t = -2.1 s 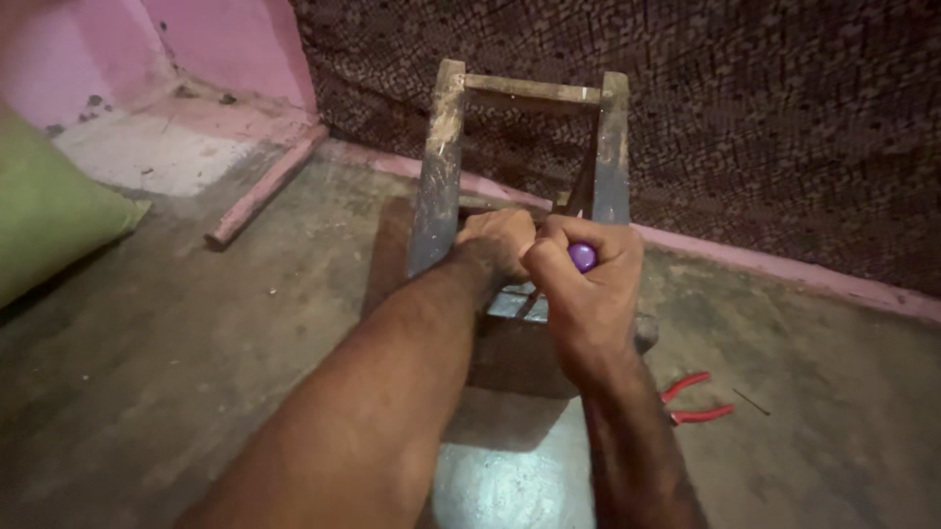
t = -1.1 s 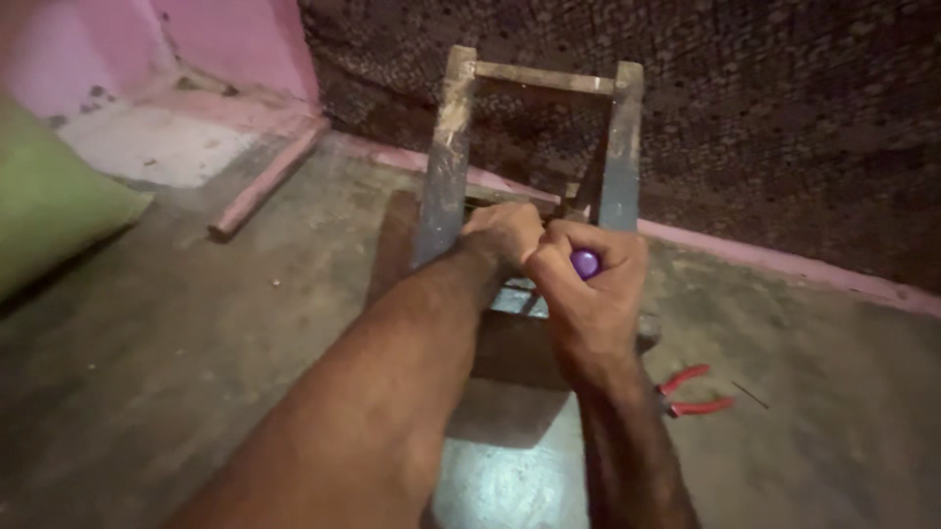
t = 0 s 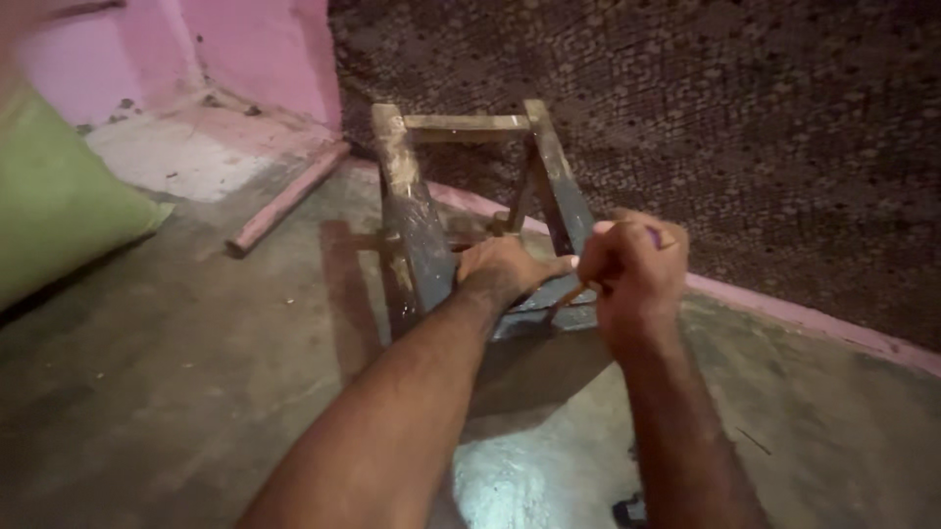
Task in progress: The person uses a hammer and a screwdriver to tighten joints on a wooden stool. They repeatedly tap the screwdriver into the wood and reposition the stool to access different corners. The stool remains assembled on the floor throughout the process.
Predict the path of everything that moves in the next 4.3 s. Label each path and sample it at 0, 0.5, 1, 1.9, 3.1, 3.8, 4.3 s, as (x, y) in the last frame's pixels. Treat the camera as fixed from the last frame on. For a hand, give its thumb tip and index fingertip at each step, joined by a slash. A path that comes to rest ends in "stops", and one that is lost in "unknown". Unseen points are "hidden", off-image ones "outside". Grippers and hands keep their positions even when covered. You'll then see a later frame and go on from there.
worn wooden stool: (482, 257) (470, 261) (471, 265) (463, 274) (423, 320) (412, 315) (409, 306)
purple-handled screwdriver: (606, 273) (608, 272) (644, 279) (597, 352) (676, 415) (625, 467) (638, 439)
left hand: (577, 269)/(515, 266) (551, 270)/(517, 281) (542, 288)/(530, 302) (549, 300)/(491, 300) (574, 356)/(535, 375) (540, 433)/(488, 358) (527, 453)/(484, 382)
right hand: (618, 221)/(610, 262) (630, 212)/(632, 247) (708, 200)/(721, 254) (556, 326)/(582, 363) (606, 357)/(619, 363) (608, 379)/(594, 396) (608, 405)/(601, 381)

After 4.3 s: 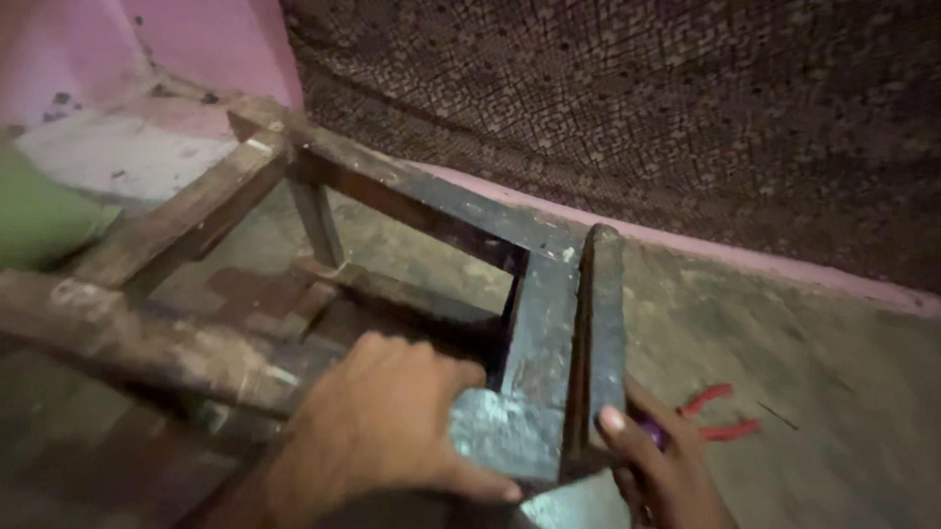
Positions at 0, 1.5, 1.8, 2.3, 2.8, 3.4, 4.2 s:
worn wooden stool: (360, 316) (458, 286) (481, 289) (474, 289) (471, 293) (428, 297) (403, 300)
purple-handled screwdriver: (647, 453) (671, 450) (680, 447) (676, 442) (666, 439) hidden hidden
left hand: (506, 509)/(457, 404) (533, 375)/(483, 361) (593, 307)/(593, 235) (578, 400)/(575, 305) (577, 414)/(580, 372) (499, 401)/(483, 339) (621, 453)/(515, 364)
right hand: (609, 416)/(601, 381) (638, 413)/(621, 357) (648, 408)/(631, 351) (647, 406)/(628, 351) (634, 397)/(620, 351) (599, 403)/(570, 449) (585, 425)/(561, 441)

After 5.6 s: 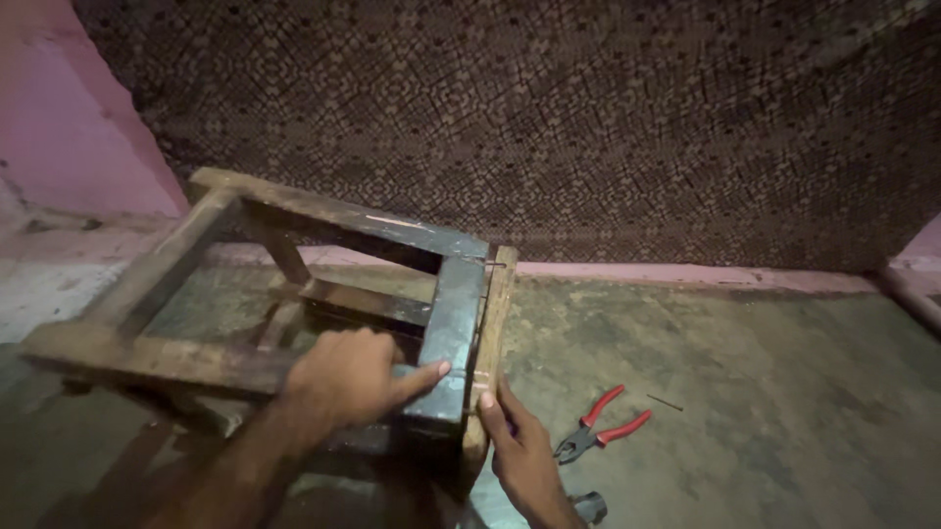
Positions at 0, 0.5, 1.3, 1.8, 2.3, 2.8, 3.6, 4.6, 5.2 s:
worn wooden stool: (316, 331) (329, 328) (289, 357) (286, 367) (285, 369) (299, 380) (326, 366) (333, 376) (322, 378)
purple-handled screwdriver: hidden (508, 446) (499, 449) (497, 462) (495, 475) (528, 468) (556, 470) (559, 478) (543, 464)
left hand: (448, 373)/(387, 373) (452, 359)/(383, 368) (442, 411)/(378, 401) outside/(387, 480) (440, 473)/(415, 463) (441, 434)/(388, 475) (463, 359)/(423, 384) (412, 394)/(386, 395) (402, 390)/(363, 395)
right hand: (486, 399)/(492, 373) (472, 424)/(494, 377) (454, 461)/(465, 402) (451, 506)/(465, 427) (453, 506)/(469, 454) (460, 490)/(504, 449) (520, 379)/(536, 426) (504, 468)/(514, 455) (502, 456)/(524, 386)

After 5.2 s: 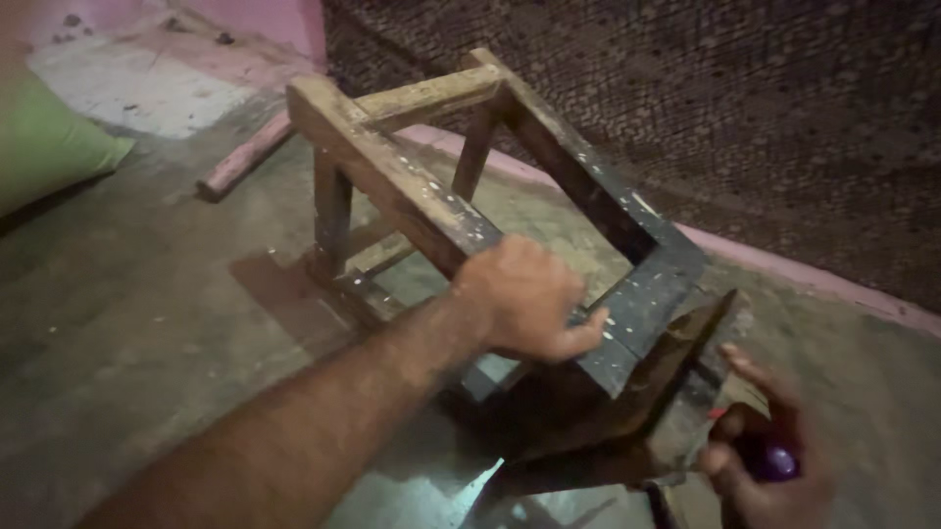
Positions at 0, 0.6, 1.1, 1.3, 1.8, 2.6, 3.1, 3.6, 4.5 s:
worn wooden stool: (503, 279) (472, 245) (469, 249) (471, 245) (465, 248) (519, 325) (440, 177) (396, 85) (433, 227)
purple-handled screwdriver: (757, 463) (640, 453) (614, 445) (611, 438) (611, 440) (853, 446) (807, 243) (685, 279) (788, 365)
left hand: (595, 323)/(536, 311) (484, 262)/(485, 250) (453, 441)/(435, 403) (448, 450)/(437, 417) (442, 443)/(441, 428) (378, 462)/(353, 437) (190, 139)/(204, 175) outside/(274, 24) outside/(222, 38)
right hand: (709, 436)/(742, 369) (617, 367)/(624, 339) (601, 360)/(609, 343) (601, 359)/(603, 345) (594, 349)/(600, 345) (726, 380)/(780, 354) (708, 170)/(731, 140) (692, 9)/(649, 164) (753, 142)/(701, 266)

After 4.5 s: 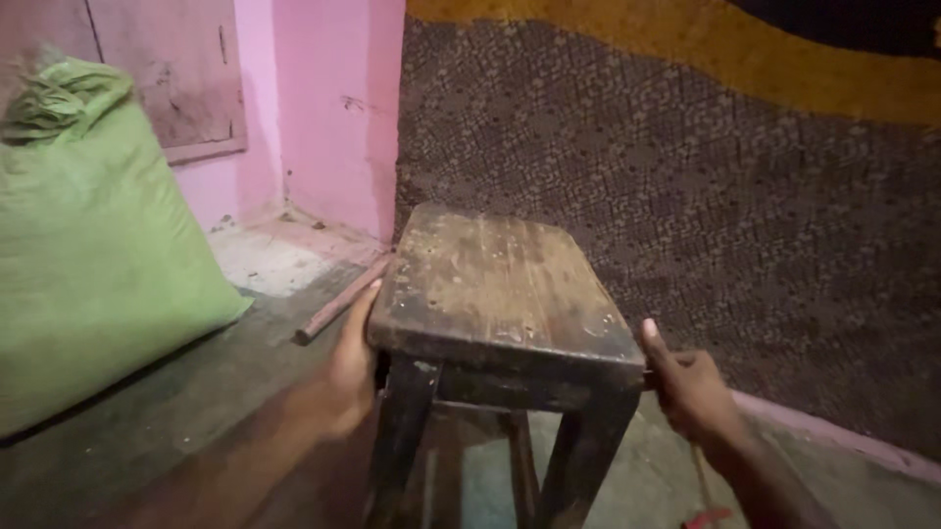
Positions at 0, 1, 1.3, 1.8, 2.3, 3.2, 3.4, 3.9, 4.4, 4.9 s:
worn wooden stool: (503, 360) (500, 359) (483, 358) (492, 365) (491, 367) (497, 362) (498, 346) (499, 325) stops
purple-handled screwdriver: (691, 438) (654, 395) (641, 379) (636, 411) (637, 415) (646, 403) (637, 371) (639, 338) (755, 394) (672, 325)
left hand: (372, 282)/(424, 284) (396, 293)/(395, 267) (359, 263)/(399, 259) (379, 349)/(403, 313) (379, 338)/(401, 355) (390, 325)/(393, 357) (400, 280)/(409, 317) (427, 229)/(437, 248) (433, 217)/(436, 239) (438, 218)/(438, 241)
right hand: (647, 322)/(642, 385) (634, 311)/(616, 346) (627, 354)/(604, 311) (600, 382)/(637, 332) (607, 386)/(626, 369) (618, 366)/(637, 377) (612, 324)/(628, 326) (610, 257)/(623, 265) (803, 321)/(792, 307) (727, 338)/(722, 342)

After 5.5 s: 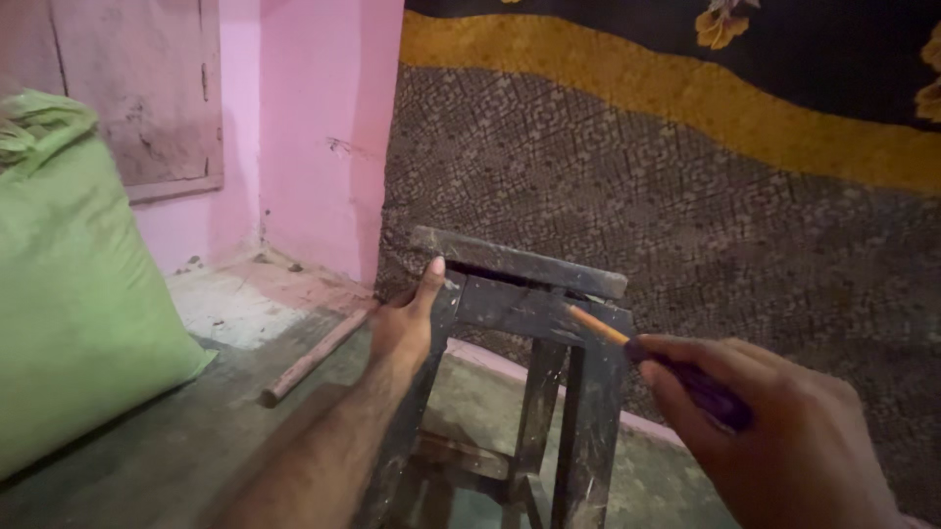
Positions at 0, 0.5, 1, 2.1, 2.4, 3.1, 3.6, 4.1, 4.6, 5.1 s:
purple-handled screwdriver: (635, 348) (614, 320) (565, 321) (564, 306) (565, 311) (578, 305) (574, 309) (577, 314) (576, 317) (564, 323)
left hand: (417, 280)/(402, 287) (430, 282)/(421, 284) (434, 282)/(426, 293) (485, 367)/(421, 343) (455, 312)/(489, 305) (439, 301)/(481, 280) (483, 302)/(505, 289) (489, 320)/(506, 308) (488, 321)/(507, 310) (461, 375)/(467, 374)
right hand: (664, 393)/(665, 365) (649, 352)/(652, 334) (568, 348)/(581, 319) (589, 270)/(583, 326) (586, 274)/(579, 330) (604, 270)/(603, 320) (602, 275)/(594, 329) (605, 277)/(593, 331) (601, 282)/(595, 336) (578, 277)/(566, 337)

